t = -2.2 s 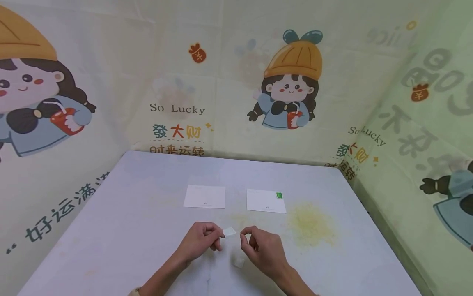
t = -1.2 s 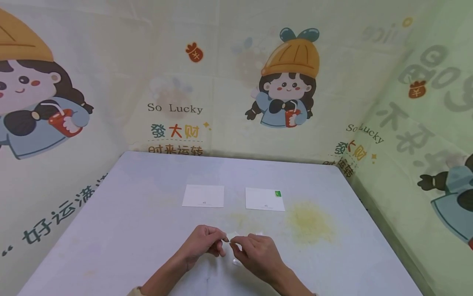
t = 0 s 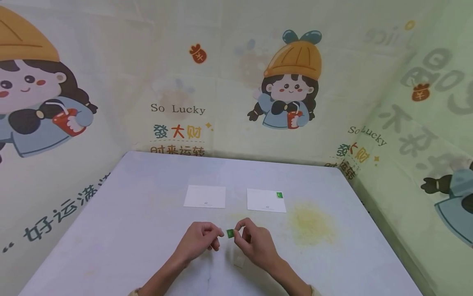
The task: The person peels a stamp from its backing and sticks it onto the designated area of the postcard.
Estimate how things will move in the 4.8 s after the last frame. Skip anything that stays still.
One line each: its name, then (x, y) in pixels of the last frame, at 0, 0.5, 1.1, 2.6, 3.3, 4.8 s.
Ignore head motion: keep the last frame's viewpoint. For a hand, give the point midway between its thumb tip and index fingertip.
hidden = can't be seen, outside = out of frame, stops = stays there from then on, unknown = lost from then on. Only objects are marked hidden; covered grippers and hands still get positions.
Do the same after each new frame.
small green postage stamp: (231, 234) (231, 222) (228, 214) (224, 199) (223, 194) (221, 190)
left hand: (221, 236) (207, 221) (204, 213) (189, 200) stops
right hand: (235, 236) (234, 224) (232, 215) (227, 201) (226, 195) (223, 191)

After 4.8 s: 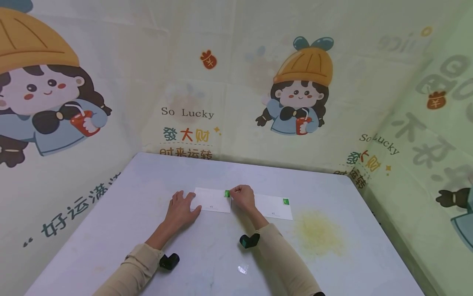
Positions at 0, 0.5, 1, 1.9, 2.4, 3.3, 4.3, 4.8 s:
right hand: (230, 195) (230, 196) (230, 196) (231, 193) (225, 197) (220, 201) (220, 203) unknown

